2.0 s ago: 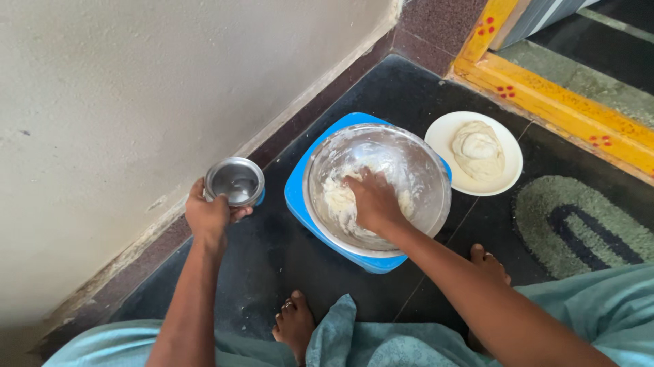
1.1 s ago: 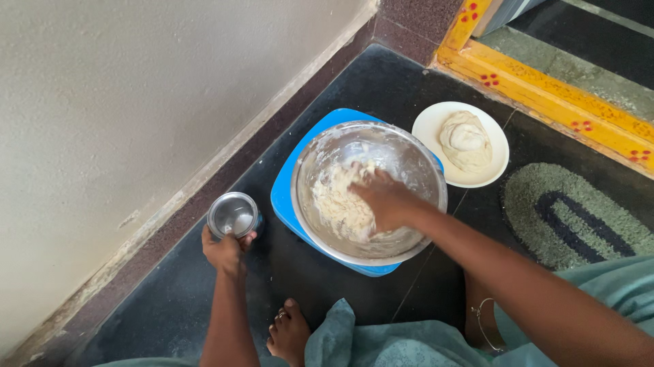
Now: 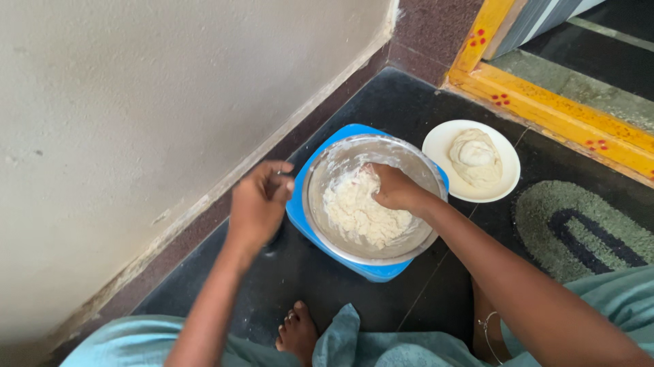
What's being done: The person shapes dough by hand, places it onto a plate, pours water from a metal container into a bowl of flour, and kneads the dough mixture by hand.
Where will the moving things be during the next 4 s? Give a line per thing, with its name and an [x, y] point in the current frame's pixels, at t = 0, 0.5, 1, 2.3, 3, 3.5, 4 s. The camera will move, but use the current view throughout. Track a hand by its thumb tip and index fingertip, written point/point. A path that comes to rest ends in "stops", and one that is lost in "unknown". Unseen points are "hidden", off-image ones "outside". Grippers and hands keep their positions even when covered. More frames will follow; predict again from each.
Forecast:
sticky flour dough mixture: [363, 209] [349, 213] [354, 216] [355, 214] [357, 214] [344, 215] [346, 222]
left hand: [289, 186]/[288, 170] [303, 200]/[298, 168] stops
right hand: [375, 193]/[366, 166] [353, 201]/[350, 168] [367, 203]/[358, 165] [361, 207]/[349, 181] [341, 227]/[335, 198] [357, 225]/[353, 191] [348, 209]/[337, 200]

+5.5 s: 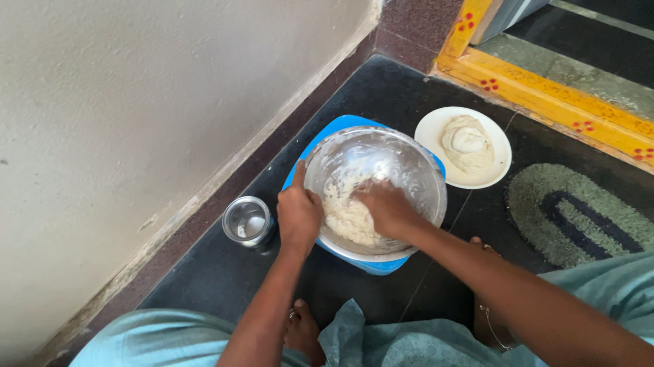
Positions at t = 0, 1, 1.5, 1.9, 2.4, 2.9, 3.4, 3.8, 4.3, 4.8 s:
left hand: [308, 194]/[298, 160] [308, 192]/[297, 158] [309, 194]/[297, 158] [309, 192]/[298, 158] [308, 192]/[297, 158] [308, 193]/[298, 158] [308, 190]/[298, 156] [305, 192]/[286, 158] [313, 182]/[293, 158] [310, 194]/[286, 177]
right hand: [379, 211]/[353, 194] [395, 168]/[377, 149] [375, 199]/[367, 162] [376, 215]/[349, 194] [402, 166]/[381, 148] [397, 188]/[365, 162] [373, 196]/[358, 168] [371, 190]/[355, 183] [392, 164]/[381, 150] [390, 168]/[375, 150]

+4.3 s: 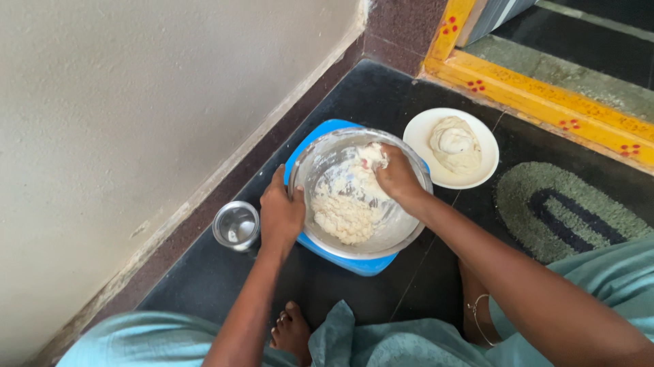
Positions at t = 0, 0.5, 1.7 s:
left hand: [299, 185]/[280, 163] [298, 197]/[274, 182] [320, 189]/[315, 152]
right hand: [377, 166]/[366, 153] [374, 170]/[359, 153] [361, 175]/[356, 157]

